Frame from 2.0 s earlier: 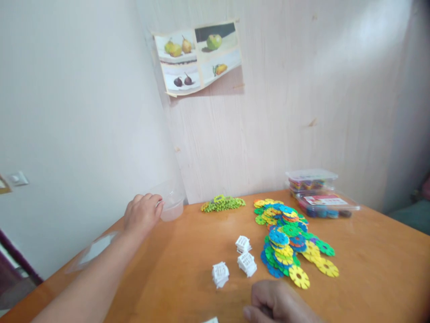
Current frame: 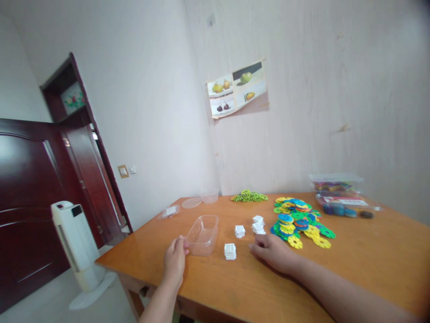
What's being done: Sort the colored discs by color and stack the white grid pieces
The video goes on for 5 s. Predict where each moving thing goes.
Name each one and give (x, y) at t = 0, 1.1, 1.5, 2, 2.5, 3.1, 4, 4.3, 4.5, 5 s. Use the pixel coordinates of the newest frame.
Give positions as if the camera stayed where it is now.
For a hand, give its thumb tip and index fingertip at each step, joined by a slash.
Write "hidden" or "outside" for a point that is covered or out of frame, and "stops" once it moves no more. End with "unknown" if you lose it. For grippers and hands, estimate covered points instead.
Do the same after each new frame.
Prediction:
left hand: (183, 237)/(187, 242) (191, 236)/(193, 243) (189, 236)/(193, 246) (185, 236)/(191, 241) (184, 237)/(191, 242) (190, 240)/(191, 252) (193, 239)/(192, 238) (193, 240)/(192, 235) (193, 242)/(192, 236) (191, 243)/(189, 236)

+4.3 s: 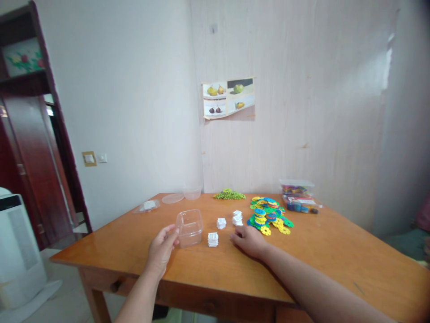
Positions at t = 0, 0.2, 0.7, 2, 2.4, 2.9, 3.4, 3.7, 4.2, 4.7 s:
white grid piece: (213, 236) (213, 236) (213, 236) (213, 236) (213, 236) (213, 236) (213, 236) (213, 236) (213, 236) (194, 220)
left hand: (180, 230)/(176, 227) (179, 231)/(176, 228) (176, 233)/(173, 227) (173, 230)/(171, 229) (169, 229)/(166, 231) (167, 212)/(167, 217) (172, 209)/(174, 218) stops
right hand: (234, 237)/(240, 242) (234, 236)/(240, 242) (234, 237)/(239, 241) (234, 236)/(238, 240) (234, 236)/(239, 242) (235, 238)/(241, 244) (228, 235)/(228, 236) (219, 239)/(217, 233) (219, 240)/(216, 236) (197, 222)/(196, 219)

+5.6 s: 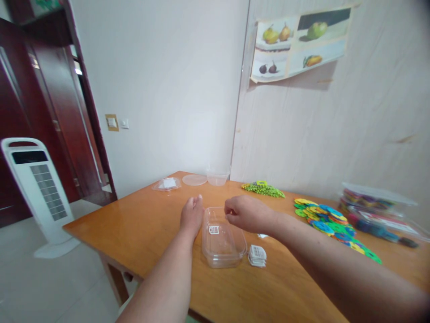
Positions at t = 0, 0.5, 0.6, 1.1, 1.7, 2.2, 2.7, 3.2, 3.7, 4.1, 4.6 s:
white grid piece: (257, 252) (257, 252) (257, 252) (256, 243) (216, 246) (219, 246) (217, 246) (218, 242) (211, 230) stops
right hand: (232, 216)/(230, 218) (264, 245)/(257, 241) (265, 254)/(256, 242) (263, 249)/(256, 243) (235, 224)/(231, 224) (226, 245)/(220, 238) (223, 252)/(220, 246) (223, 251)/(224, 246) (224, 248)/(223, 247) (222, 248)/(224, 240) (221, 220)/(215, 219)

